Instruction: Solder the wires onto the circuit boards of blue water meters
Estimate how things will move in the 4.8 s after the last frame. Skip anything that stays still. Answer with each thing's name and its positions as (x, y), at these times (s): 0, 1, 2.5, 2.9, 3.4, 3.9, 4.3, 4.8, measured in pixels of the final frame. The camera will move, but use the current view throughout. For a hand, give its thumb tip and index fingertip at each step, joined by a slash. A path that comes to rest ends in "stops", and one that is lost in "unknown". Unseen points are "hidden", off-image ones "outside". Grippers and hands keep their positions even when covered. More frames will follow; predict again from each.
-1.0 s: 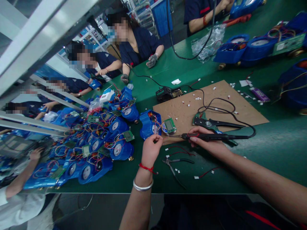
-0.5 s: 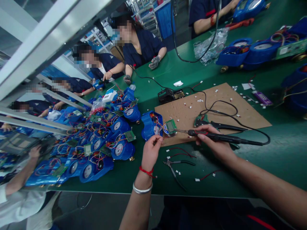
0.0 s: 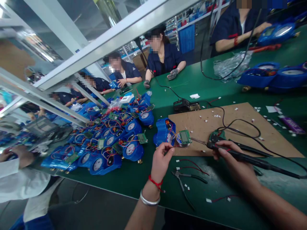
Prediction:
black soldering iron: (242, 157) (203, 115) (213, 107) (236, 109) (241, 136) (236, 151) (229, 155) (225, 157)
left hand: (173, 148)/(172, 148) (169, 144)/(172, 143) (169, 145)/(172, 144) (170, 145)/(173, 143) (175, 143)/(176, 143) (176, 142)/(179, 142) stops
right hand: (219, 149)/(217, 144) (197, 116)/(194, 111) (201, 109)/(203, 105) (229, 105)/(227, 109) (224, 133)/(218, 131) (214, 146)/(212, 140) (210, 153)/(208, 146) (205, 154)/(204, 148)

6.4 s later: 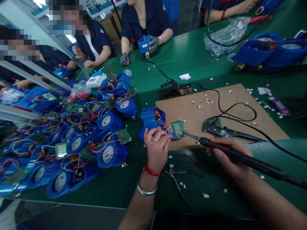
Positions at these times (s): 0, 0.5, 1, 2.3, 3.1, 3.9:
black soldering iron: (236, 155) (237, 155) (238, 152) (237, 153) (236, 152) (243, 141)
right hand: (212, 152)/(211, 140) (213, 149)/(212, 138) (215, 147)/(214, 136) (208, 148)/(206, 142) (208, 148)/(206, 142) (223, 137)/(227, 128)

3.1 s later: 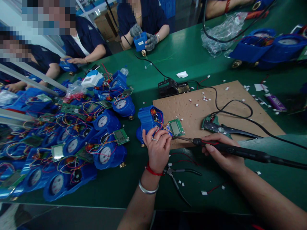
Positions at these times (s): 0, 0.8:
black soldering iron: (233, 150) (239, 139)
right hand: (205, 147)/(203, 140) (219, 135)/(223, 126)

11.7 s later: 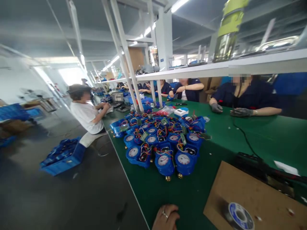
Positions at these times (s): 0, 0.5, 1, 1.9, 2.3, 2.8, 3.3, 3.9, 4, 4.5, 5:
blue water meter with circuit board: hidden hidden outside (190, 206) (203, 215) (210, 189) (209, 184) stops
spool of solder wire: (239, 217) (239, 217) (245, 221) (258, 229) outside stops

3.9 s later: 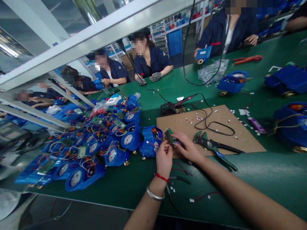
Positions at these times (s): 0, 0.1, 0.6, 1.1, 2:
left hand: (171, 146)/(170, 141) (169, 147)/(170, 142) (176, 147)/(172, 142) (170, 147)/(174, 145) (168, 149)/(171, 148)
right hand: (176, 144)/(171, 136) (176, 145)/(171, 136) (178, 141)/(174, 136) (178, 141)/(174, 136) (177, 102)/(176, 104)

